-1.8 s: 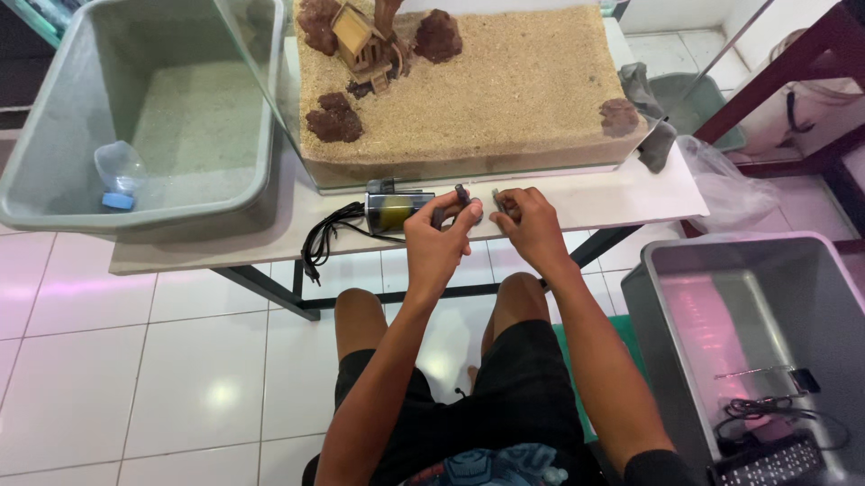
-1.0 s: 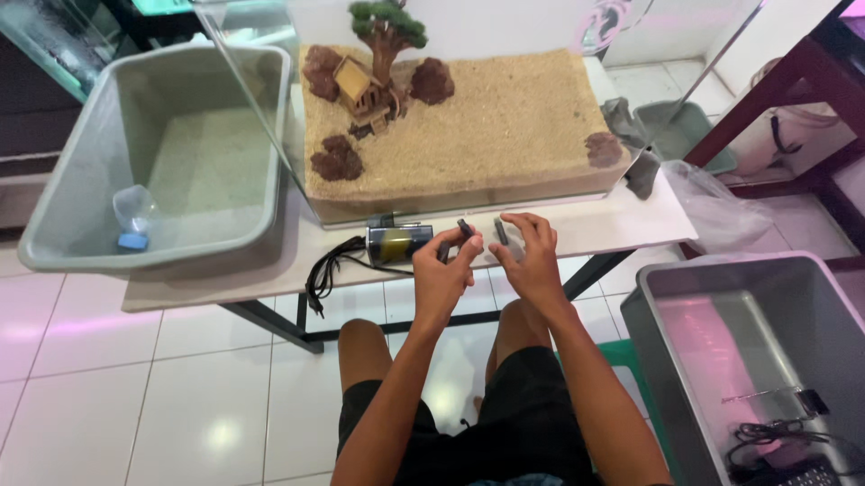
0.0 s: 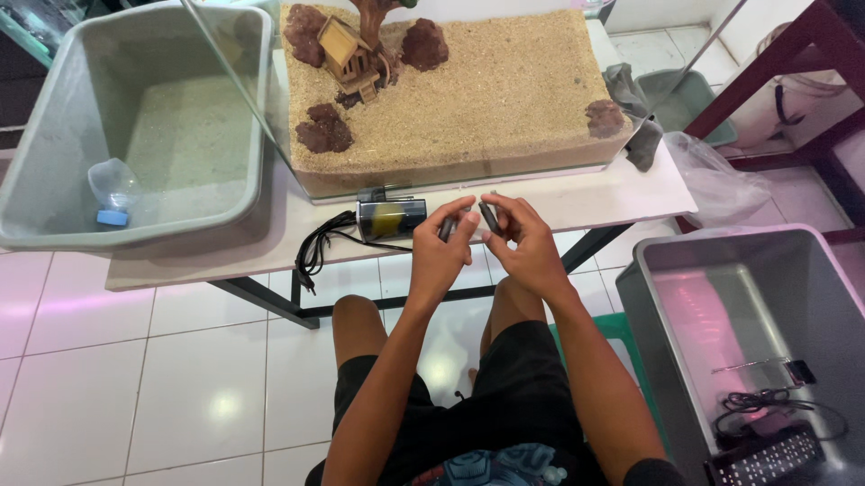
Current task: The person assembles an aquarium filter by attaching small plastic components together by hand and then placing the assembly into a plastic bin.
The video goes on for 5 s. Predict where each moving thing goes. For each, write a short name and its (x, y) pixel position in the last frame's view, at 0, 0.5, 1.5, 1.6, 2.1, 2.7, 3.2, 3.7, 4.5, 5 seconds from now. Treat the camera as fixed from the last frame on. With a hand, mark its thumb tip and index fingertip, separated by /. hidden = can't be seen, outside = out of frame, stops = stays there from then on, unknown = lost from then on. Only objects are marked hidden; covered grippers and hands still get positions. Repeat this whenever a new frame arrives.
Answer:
dark tapered plastic tube: (488, 216) (508, 229) (489, 251) (490, 251) (498, 240) (507, 231) (501, 222) (522, 191) stops
gray plastic pipe with end fitting: hidden (467, 229) (473, 234) (474, 234) (484, 224) (483, 217) (477, 221) (487, 228) (491, 234) (491, 238)
small gray plastic tube: (446, 228) (446, 221) (449, 243) (451, 243) (458, 234) (460, 223) (452, 221) (461, 230) (467, 243) (466, 242)
left hand: (471, 216)/(473, 198) (462, 225)/(464, 198) (458, 240)/(458, 231) (461, 242)/(459, 232) (467, 235)/(474, 223) (475, 229)/(475, 208) (471, 233)/(461, 204) (481, 248)/(471, 213) (481, 255)/(482, 233) (475, 249)/(477, 239)
right hand: (486, 233)/(486, 195) (496, 242)/(497, 226) (473, 242)/(471, 244) (474, 240)/(470, 245) (484, 232)/(479, 236) (492, 222)/(476, 219) (498, 234)/(499, 202) (517, 199)/(524, 184) (485, 240)/(481, 244) (487, 241)/(478, 245)

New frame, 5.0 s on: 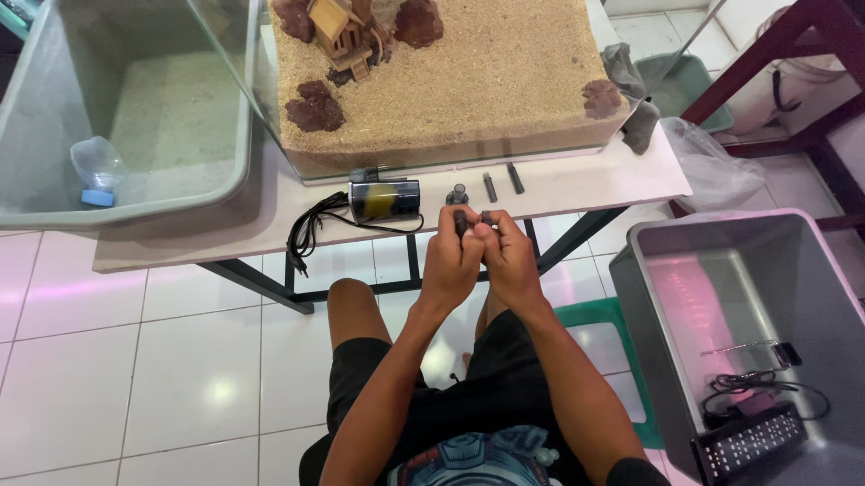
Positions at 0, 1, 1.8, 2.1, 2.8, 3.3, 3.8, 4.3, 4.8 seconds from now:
gray plastic pipe with end fitting: (487, 219) (497, 215) (526, 199) (543, 176) (550, 170) stops
small gray plastic tube: (461, 223) (470, 219) (488, 201) (505, 194) (512, 195) (511, 198) (507, 184) (507, 179) (506, 177)
left hand: (470, 230)/(473, 220) (480, 226)/(485, 213) (498, 210)/(488, 178) (517, 204)/(502, 179) (531, 216)/(501, 182) (517, 215)/(504, 184) (469, 217)/(454, 180) stops
right hand: (482, 222)/(473, 226) (498, 217)/(486, 225) (509, 207)/(514, 204) (534, 194)/(549, 171) (533, 194)/(516, 189) (509, 214)/(517, 205) (509, 198)/(521, 189) (505, 195)/(518, 187) (496, 202)/(504, 192)

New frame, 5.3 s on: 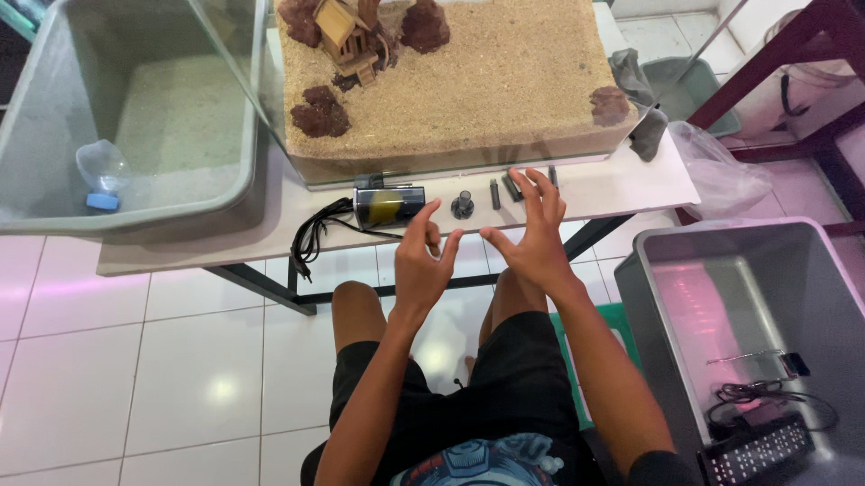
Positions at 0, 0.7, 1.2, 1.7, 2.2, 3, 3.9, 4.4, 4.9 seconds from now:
round gray plastic connector: (462, 205) (462, 205) (472, 202) (469, 197) (460, 195) (493, 210) hidden hidden hidden
left hand: (457, 231)/(437, 202) (481, 215)/(461, 171) (482, 212)/(467, 169) (476, 203)/(472, 182) (464, 192)/(467, 176) (503, 212)/(509, 199) (685, 305)/(694, 299) (767, 393)/(774, 392) (715, 381)/(719, 377)
right hand: (479, 230)/(512, 172) (517, 186)/(532, 159) (488, 202)/(488, 184) (485, 194)/(475, 185) (496, 182)/(491, 164) (519, 212)/(513, 185) (754, 312)/(741, 281) (829, 385)/(839, 380) (729, 371)/(728, 365)

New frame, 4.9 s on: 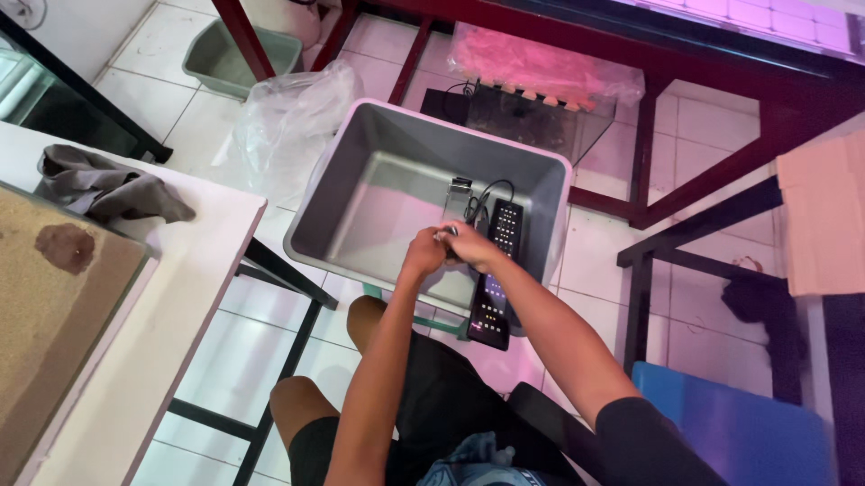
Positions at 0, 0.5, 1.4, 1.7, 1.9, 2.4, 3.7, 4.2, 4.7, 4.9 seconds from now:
left hand: (444, 240)/(445, 232) (429, 256)/(423, 251) (403, 211)/(400, 187) (363, 256)/(350, 230) (292, 304)/(295, 298) (102, 484)/(100, 470) outside outside outside outside
right hand: (436, 232)/(435, 226) (425, 268)/(423, 264) (426, 226)/(424, 191) (385, 267)/(372, 221) (333, 283)/(324, 257) (157, 421)/(138, 403) outside outside outside outside

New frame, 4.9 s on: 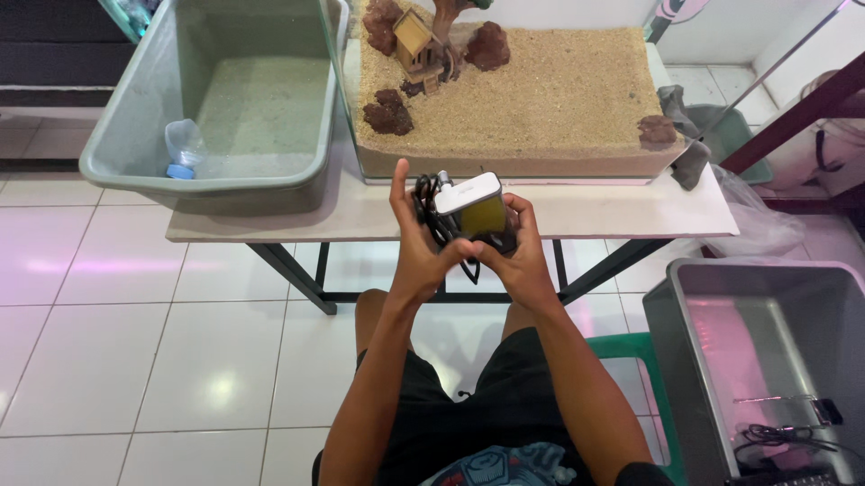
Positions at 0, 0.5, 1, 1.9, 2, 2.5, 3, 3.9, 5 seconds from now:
aquarium filter with yellow sponge and black cord: (474, 211) (464, 227) (471, 228) (460, 226) (465, 229) (502, 211) (569, 223) (810, 343) (813, 388)
left hand: (479, 250)/(401, 163) (479, 249)/(414, 163) (474, 247)/(414, 169) (471, 248)/(427, 167) (478, 248)/(438, 168) (518, 234)/(484, 167) (596, 244)/(557, 171) (840, 366)/(822, 294) (849, 398)/(820, 364)
right hand: (472, 250)/(496, 204) (468, 288)/(490, 215) (458, 266)/(485, 216) (479, 287)/(498, 191) (464, 290)/(483, 204) (505, 263)/(533, 192) (569, 265)/(606, 203) (792, 374)/outside (809, 393)/(843, 412)

